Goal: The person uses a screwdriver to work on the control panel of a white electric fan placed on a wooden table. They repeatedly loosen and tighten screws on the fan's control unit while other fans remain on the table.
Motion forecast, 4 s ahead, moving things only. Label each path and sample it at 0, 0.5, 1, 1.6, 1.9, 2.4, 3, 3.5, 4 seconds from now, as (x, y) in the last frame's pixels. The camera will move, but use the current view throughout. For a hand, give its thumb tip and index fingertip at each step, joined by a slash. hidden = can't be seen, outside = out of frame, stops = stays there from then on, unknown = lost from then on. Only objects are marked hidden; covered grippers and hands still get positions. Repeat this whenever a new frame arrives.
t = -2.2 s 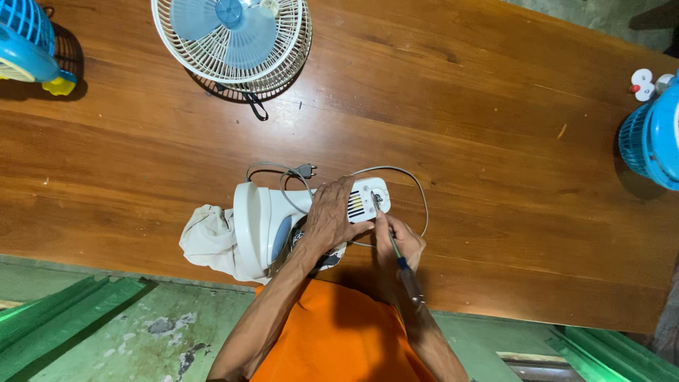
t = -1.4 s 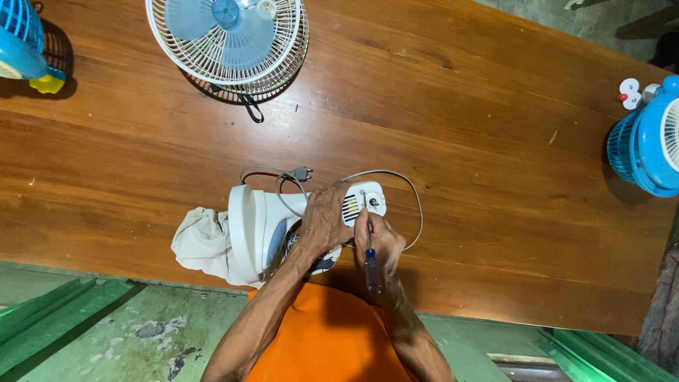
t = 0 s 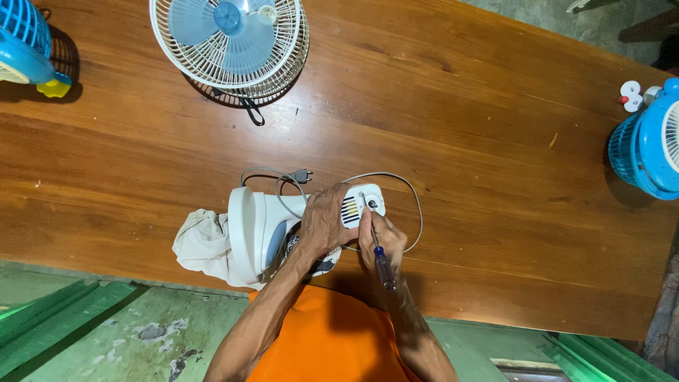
purple-handled screwdriver: (378, 246) (388, 244) (379, 245) (380, 245) (383, 246) (379, 244) (415, 271) (400, 269) (407, 260)
left hand: (365, 224)/(350, 187) (366, 221)/(356, 187) (367, 227)/(352, 186) (364, 222)/(354, 187) (364, 223)/(353, 186) (365, 222)/(352, 189) (362, 240)/(344, 181) (356, 237)/(343, 186) (357, 236)/(343, 185)
right hand: (364, 221)/(364, 209) (369, 214)/(371, 209) (367, 215)/(366, 222) (365, 213)/(365, 210) (369, 214)/(368, 219) (365, 214)/(365, 210) (391, 234)/(383, 248) (382, 239)/(381, 246) (384, 233)/(379, 234)

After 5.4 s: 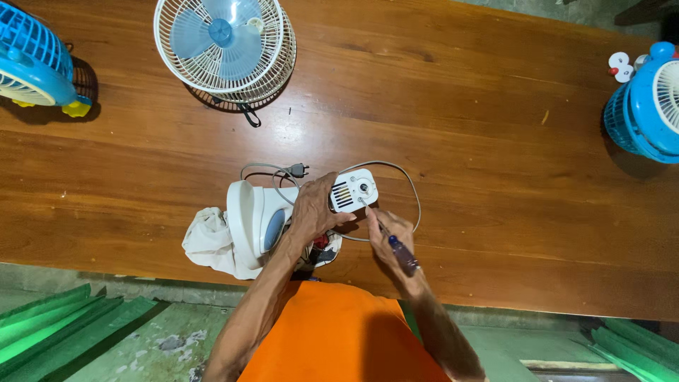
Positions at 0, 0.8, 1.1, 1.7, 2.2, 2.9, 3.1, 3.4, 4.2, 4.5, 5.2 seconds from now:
purple-handled screwdriver: (389, 237) (378, 234) (389, 231) (397, 231) (389, 235) (386, 227) (390, 229) (402, 228) (396, 224) (407, 226) (393, 233)
left hand: (352, 221)/(337, 174) (350, 220)/(335, 174) (351, 220)/(335, 173) (350, 219)/(334, 172) (350, 220)/(334, 173) (351, 221)/(334, 173) (351, 220)/(334, 173) (350, 220)/(333, 174) (348, 224)/(334, 175) (291, 207)/(269, 178) (282, 209)/(269, 192)

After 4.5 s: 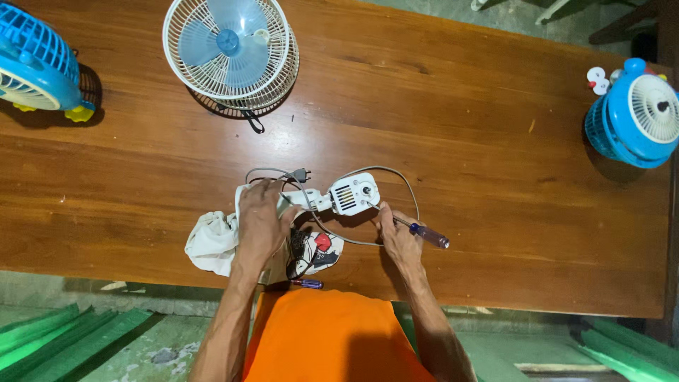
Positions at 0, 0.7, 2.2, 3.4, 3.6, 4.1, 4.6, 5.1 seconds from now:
purple-handled screwdriver: (410, 226) (396, 233) (397, 225) (399, 229) (394, 225) (391, 218) (400, 217) (406, 217)
left hand: (298, 209)/(276, 180) (289, 210)/(276, 194) (314, 228)/(322, 190) (315, 239)/(332, 198) (315, 240)/(332, 198) (315, 243)/(333, 199) stops
right hand: (381, 206)/(379, 223) (371, 212)/(377, 212) (373, 207)/(373, 211) (376, 208)/(375, 219) (376, 214)/(378, 204) (371, 209)/(370, 202) (374, 205)/(375, 209) (380, 211)/(377, 206)

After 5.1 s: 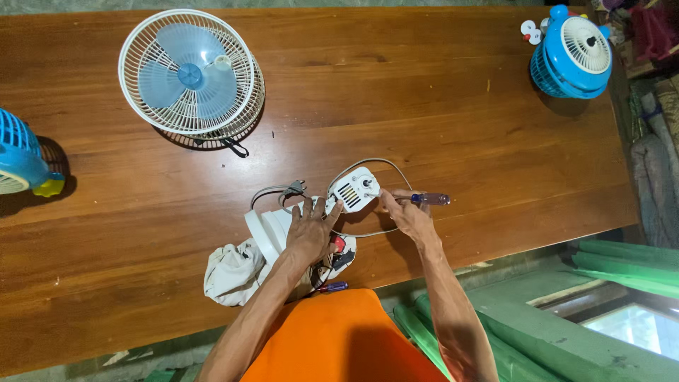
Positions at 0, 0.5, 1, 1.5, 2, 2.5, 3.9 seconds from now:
left hand: (336, 251)/(339, 201) (335, 249)/(339, 201) (337, 250)/(340, 202) (305, 215)/(288, 191) (297, 216)/(275, 198) stops

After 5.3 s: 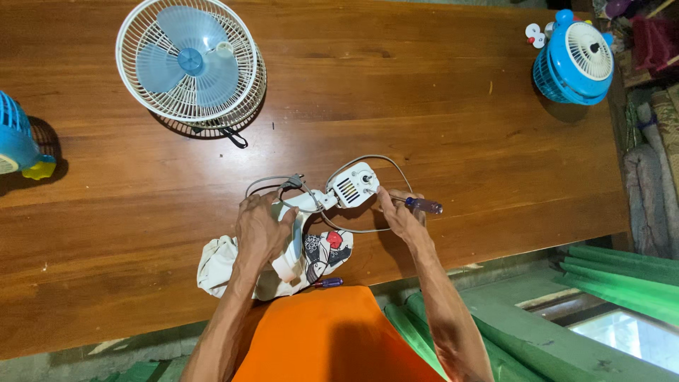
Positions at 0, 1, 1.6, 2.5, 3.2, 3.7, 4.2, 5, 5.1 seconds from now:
purple-handled screwdriver: (405, 201) (404, 203) (399, 209) (429, 213) (424, 208) (428, 187) (413, 157) (401, 153) (399, 148)
left hand: (295, 211)/(274, 194) (298, 214)/(278, 194) (303, 217)/(275, 189) (323, 213)/(309, 189) (366, 206)/(361, 191) (372, 203)/(365, 200) (372, 207)/(344, 164) (367, 202)/(346, 166) (368, 202)/(346, 165)
right hand: (397, 195)/(399, 185) (388, 201)/(384, 190) (375, 193)/(374, 198) (396, 195)/(390, 210) (393, 198)/(386, 211) (394, 192)/(388, 198) (383, 162)/(378, 166) (372, 161)/(369, 162) (371, 160)/(368, 162)

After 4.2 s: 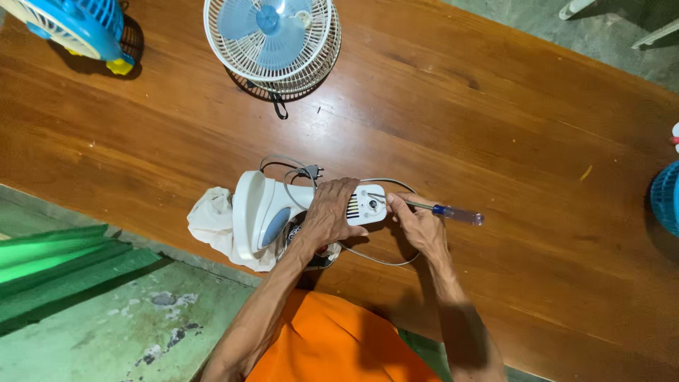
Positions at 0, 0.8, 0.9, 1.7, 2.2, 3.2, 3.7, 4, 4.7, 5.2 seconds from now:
purple-handled screwdriver: (428, 208) (415, 198) (416, 191) (410, 191) (417, 188) (410, 190) (406, 194) (404, 191) (405, 193) (416, 187)
right hand: (392, 197)/(388, 198) (380, 191)/(380, 190) (380, 189)/(380, 189) (376, 192)/(375, 189) (383, 188)/(384, 190) (381, 190)/(380, 183) (376, 193)/(375, 191) (375, 193)/(373, 190) (373, 191)/(375, 187) (381, 189)/(380, 190)

